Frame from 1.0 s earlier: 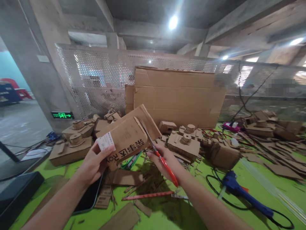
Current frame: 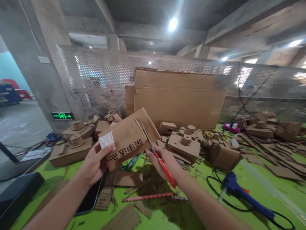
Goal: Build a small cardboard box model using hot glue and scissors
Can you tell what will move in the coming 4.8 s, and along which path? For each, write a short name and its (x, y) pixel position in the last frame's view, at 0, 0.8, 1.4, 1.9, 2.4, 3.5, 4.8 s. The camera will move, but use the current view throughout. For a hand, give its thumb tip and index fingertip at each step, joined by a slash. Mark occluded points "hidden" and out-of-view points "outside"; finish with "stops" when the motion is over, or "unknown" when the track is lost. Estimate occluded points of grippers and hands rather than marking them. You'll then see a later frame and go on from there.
small cardboard box with white label: (127, 139) (134, 142) (134, 145) (138, 159) (117, 122) (134, 124) (133, 135)
red-handled scissors: (157, 157) (164, 151) (166, 147) (169, 146) (156, 157) (151, 173) (152, 175)
left hand: (116, 145)/(114, 137) (134, 170)/(131, 161) (130, 176)/(134, 152) (113, 146)/(113, 148) (111, 143)/(108, 143) (128, 153)/(124, 150) (129, 155)/(129, 152)
right hand: (146, 153)/(148, 159) (149, 154)/(152, 143) (153, 147)/(153, 144) (158, 143)/(157, 143) (146, 154)/(147, 156) (137, 170)/(140, 176) (136, 172)/(148, 181)

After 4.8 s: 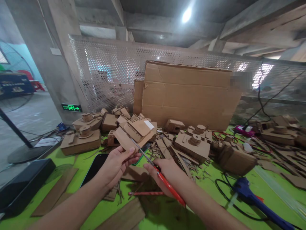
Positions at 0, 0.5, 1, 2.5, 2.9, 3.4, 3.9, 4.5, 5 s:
small cardboard box with white label: (141, 130) (143, 133) (145, 149) (125, 127) (126, 127) (140, 137) (129, 133) (126, 131) (127, 131)
red-handled scissors: (158, 171) (159, 169) (163, 157) (162, 159) (162, 158) (169, 151) (165, 156) stops
short cardboard offcut strip: (124, 141) (119, 136) hidden hidden hidden hidden hidden hidden hidden
left hand: (136, 150)/(136, 146) (124, 145)/(125, 142) (134, 147)/(130, 145) (126, 140)/(123, 132) (125, 139)/(124, 133) (133, 146)/(129, 136) (116, 132)/(119, 131) (111, 130)/(111, 127) (125, 139)/(115, 128)
right hand: (142, 167)/(154, 177) (144, 164)/(157, 176) (155, 150)/(157, 153) (151, 154)/(152, 153) (152, 153)/(154, 154) (161, 143)/(159, 141) (157, 149)/(155, 146) (153, 153)/(154, 153) (156, 152)/(156, 155)

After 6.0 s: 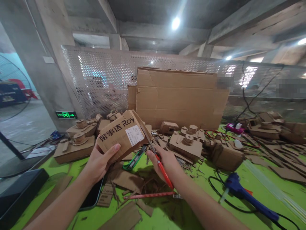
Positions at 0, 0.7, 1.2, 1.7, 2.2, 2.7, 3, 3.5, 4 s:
small cardboard box with white label: (122, 135) (125, 137) (125, 137) (126, 139) (130, 142) (132, 143) (133, 146) stops
left hand: (120, 144)/(112, 132) (122, 147)/(115, 135) (122, 146)/(116, 137) (124, 147)/(117, 136) (127, 151)/(123, 143) (128, 152)/(122, 143) (130, 154)/(125, 146) (130, 152)/(125, 144) (129, 153)/(126, 143)
right hand: (149, 152)/(150, 156) (150, 151)/(152, 155) (150, 152)/(152, 156) (151, 151)/(153, 159) (154, 154)/(155, 158) (155, 156)/(155, 158) unknown

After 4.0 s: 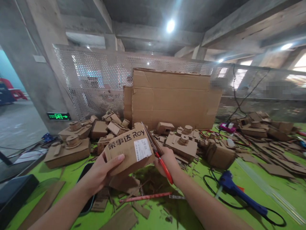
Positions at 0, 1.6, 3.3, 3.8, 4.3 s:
small cardboard box with white label: (129, 149) (122, 141) (117, 137) stops
red-handled scissors: (158, 156) (157, 154) (156, 166) stops
left hand: (125, 156)/(122, 145) (117, 147)/(117, 141) (115, 150)/(111, 147) (118, 150)/(113, 141) (117, 150)/(114, 140)
right hand: (154, 158)/(152, 159) (146, 149)/(148, 149) (146, 162)/(150, 165) unknown

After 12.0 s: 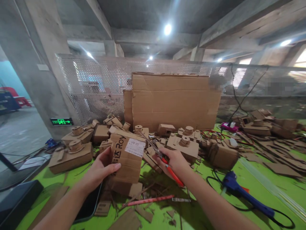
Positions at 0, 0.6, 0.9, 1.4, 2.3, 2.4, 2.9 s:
small cardboard box with white label: (127, 155) (121, 143) (116, 140) (117, 141) (117, 141) (117, 141) (120, 143)
red-handled scissors: (164, 160) (163, 162) (160, 165) (159, 166) (158, 169) stops
left hand: (120, 163)/(120, 147) (116, 151)/(117, 145) (115, 151)/(114, 141) (115, 152)/(111, 139) (117, 155)/(113, 142) (116, 155)/(113, 141) (118, 156)/(116, 143)
right hand: (156, 158)/(155, 159) (153, 156)/(155, 160) (150, 163)/(151, 162) unknown

